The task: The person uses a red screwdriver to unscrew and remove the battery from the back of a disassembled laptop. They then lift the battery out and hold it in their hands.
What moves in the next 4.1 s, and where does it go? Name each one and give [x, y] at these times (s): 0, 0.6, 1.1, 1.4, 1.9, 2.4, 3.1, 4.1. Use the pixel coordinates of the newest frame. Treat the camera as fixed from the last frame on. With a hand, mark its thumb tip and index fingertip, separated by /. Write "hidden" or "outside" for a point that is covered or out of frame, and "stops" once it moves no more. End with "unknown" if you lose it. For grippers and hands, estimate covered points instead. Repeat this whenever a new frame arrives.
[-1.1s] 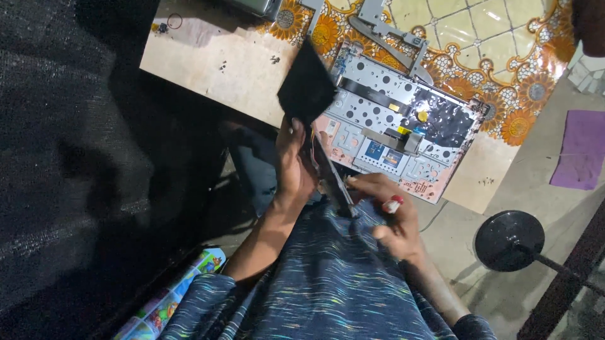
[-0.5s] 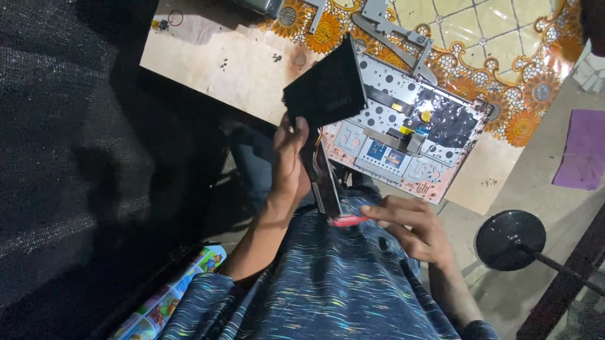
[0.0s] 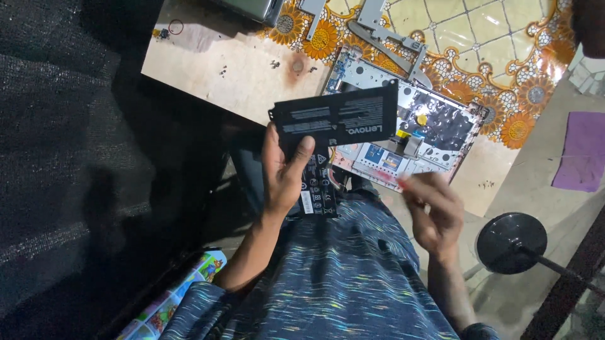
black Lenovo laptop battery: [323, 130] [339, 137] [353, 155] [352, 149] [357, 145] [328, 144] [318, 135] [300, 121]
red toothbrush-like tool: [399, 183] [420, 155] [377, 160] [414, 151] [393, 152] [408, 154] [359, 172] [362, 189]
left hand: [312, 140]/[300, 117] [330, 149]/[322, 129] [352, 160]/[344, 151] [342, 166]/[338, 163] [341, 164]/[342, 158] [318, 156]/[308, 138] [306, 140]/[289, 118] [280, 130]/[269, 110]
right hand: [406, 194]/[397, 179] [433, 174]/[419, 155] [400, 183]/[383, 165] [421, 174]/[412, 154] [407, 176]/[397, 154] [417, 170]/[413, 152] [382, 189]/[367, 173] [377, 204]/[366, 192]

